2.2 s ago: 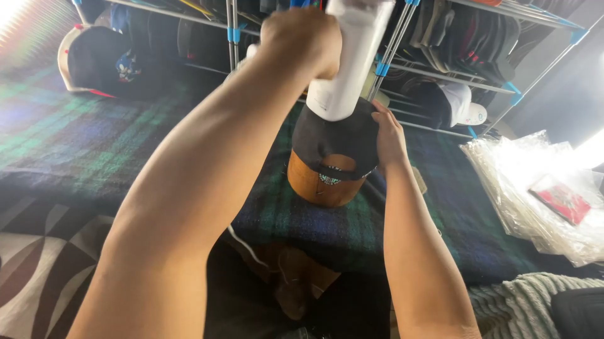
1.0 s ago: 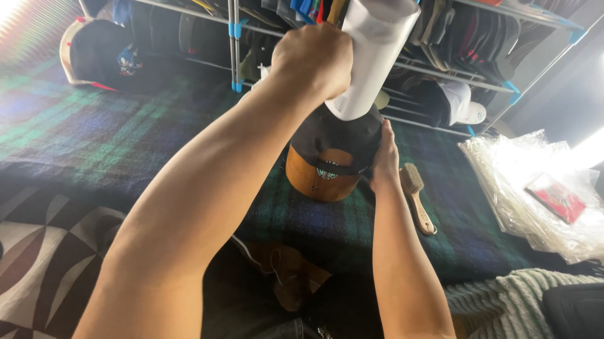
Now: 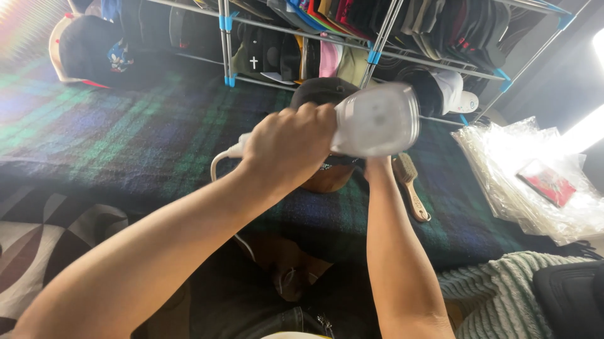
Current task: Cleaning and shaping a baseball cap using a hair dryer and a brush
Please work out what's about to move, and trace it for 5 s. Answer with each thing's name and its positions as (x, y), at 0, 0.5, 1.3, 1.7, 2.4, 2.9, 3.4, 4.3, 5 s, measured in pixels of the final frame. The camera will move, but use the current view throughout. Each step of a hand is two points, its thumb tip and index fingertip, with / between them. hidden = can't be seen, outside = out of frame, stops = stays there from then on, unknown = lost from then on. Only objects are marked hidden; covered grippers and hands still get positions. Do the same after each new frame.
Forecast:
white handheld hair dryer: (370, 122) (262, 156) (408, 100) (385, 66) (393, 181) (405, 169) (412, 156) (400, 58) (409, 142)
left hand: (317, 130)/(318, 119) (262, 175)/(243, 184) (379, 194)/(381, 144) (315, 140)/(286, 110) (316, 154)/(279, 118) stops
right hand: (382, 119)/(376, 117) (380, 114)/(374, 110) (367, 138)/(382, 124) (373, 102)/(394, 92) (371, 198)/(365, 215) (396, 183)/(390, 192) (403, 169)/(396, 183) (406, 75)/(421, 85) (413, 150)/(404, 171)

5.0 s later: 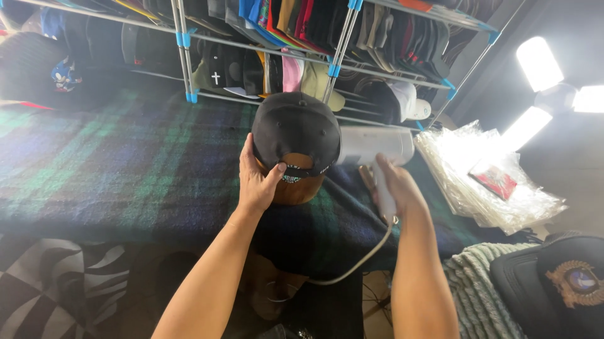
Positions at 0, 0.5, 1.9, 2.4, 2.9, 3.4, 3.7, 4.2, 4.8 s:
white handheld hair dryer: (375, 148) (374, 167) (385, 102) (364, 75) (375, 135) (377, 97) (380, 151) (362, 159) (366, 166)
right hand: (379, 156)/(373, 176) (365, 181)/(366, 190) (387, 113)/(400, 127) (366, 83)/(382, 95) (378, 141)/(376, 159) (372, 116)/(382, 126) (370, 166)/(373, 178) (339, 179)/(353, 187) (343, 187)/(360, 194)

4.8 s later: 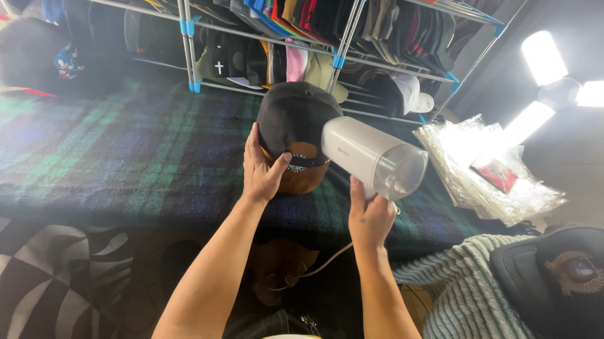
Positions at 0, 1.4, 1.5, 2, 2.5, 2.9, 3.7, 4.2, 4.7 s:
white handheld hair dryer: (372, 156) (385, 89) (368, 81) (372, 81) (392, 109) (382, 148) (247, 83) (316, 48) (366, 62)
left hand: (292, 157)/(254, 122) (292, 158)/(254, 123) (292, 158)/(254, 123) (292, 159)/(252, 123) (294, 158)/(254, 122) (295, 157)/(255, 123) (262, 124)/(246, 105) (293, 73)/(279, 56) (329, 90)/(326, 67)
right hand: (349, 177)/(366, 184) (377, 112)/(394, 126) (360, 108)/(380, 114) (373, 85)/(389, 106) (392, 119)/(391, 131) (387, 159)/(377, 172) (311, 167)/(315, 148) (347, 113)/(344, 102) (350, 121)/(341, 112)

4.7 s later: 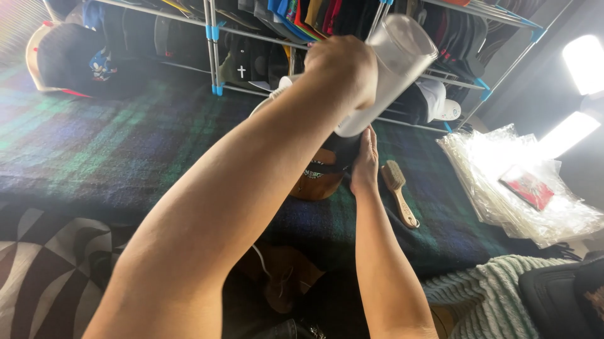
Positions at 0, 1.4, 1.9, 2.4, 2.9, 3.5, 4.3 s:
white handheld hair dryer: (389, 72) (207, 103) (188, 78) (208, 93) (178, 121) (169, 129) (169, 129)
black baseball cap with white X logo: (340, 149) (340, 149) (340, 149) (340, 149) (340, 149) (321, 128) (345, 82)
left hand: (349, 99)/(347, 75) (242, 127)/(229, 128) (277, 70)/(262, 60) (234, 129)/(223, 122) (192, 135)/(172, 144) (274, 107)/(285, 123) (287, 55)/(277, 38)
right hand: (370, 130)/(362, 120) (363, 114)/(358, 107) (365, 114)/(358, 105) (370, 126)/(362, 123) (361, 132)/(352, 133) (357, 124)/(347, 128) (393, 71)/(388, 69)

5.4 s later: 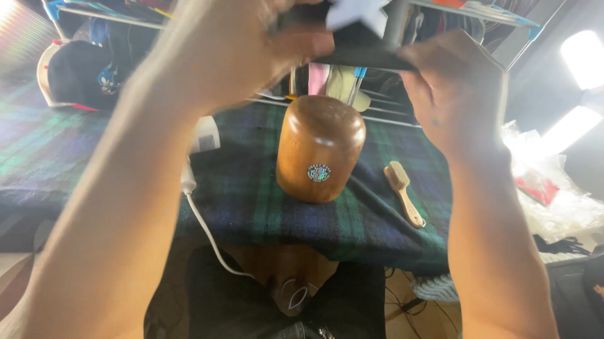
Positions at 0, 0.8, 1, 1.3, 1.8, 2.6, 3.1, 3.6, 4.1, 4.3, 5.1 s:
white handheld hair dryer: (196, 137) (196, 137) (196, 137) (196, 137) (196, 137) (196, 137) (196, 137) (170, 142) (156, 95) (206, 56) (234, 81)
black baseball cap with white X logo: (354, 28) (329, 83) (335, 101) (324, 142) (320, 146) (321, 154) (318, 154) (315, 160) stops
left hand: (319, 39)/(322, 7) (303, 107)/(313, 105) (306, 111)/(315, 111) (286, 176)/(298, 171) (274, 111)/(281, 107) (277, 170)/(279, 157) (267, 170)/(270, 158) (198, 156)/(170, 172) (193, 138)/(173, 132) (229, 109)/(210, 92) (250, 114)/(235, 96)
right hand: (413, 73)/(400, 59) (367, 118)/(364, 107) (372, 131)/(369, 119) (356, 192)/(344, 180) (372, 136)/(366, 127) (356, 174)/(356, 183) (358, 175)/(353, 183) (368, 194)/(364, 195) (365, 192)/(362, 193) (370, 179)/(364, 177) (362, 155)/(361, 155)

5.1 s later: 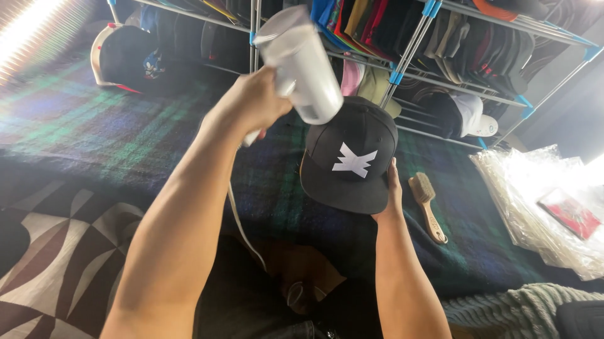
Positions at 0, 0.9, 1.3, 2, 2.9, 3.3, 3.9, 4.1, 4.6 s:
white handheld hair dryer: (299, 68) (271, 95) (378, 84) (339, 114) (365, 199) (408, 209) (300, 175) (299, 125) (330, 81)
left hand: (291, 107)/(277, 88) (273, 131)/(258, 119) (341, 98)/(338, 79) (305, 159)/(303, 123) (317, 186)/(335, 178) (364, 195)/(382, 189) (259, 171)/(271, 158) (278, 156)/(265, 138) (293, 98)/(297, 72)

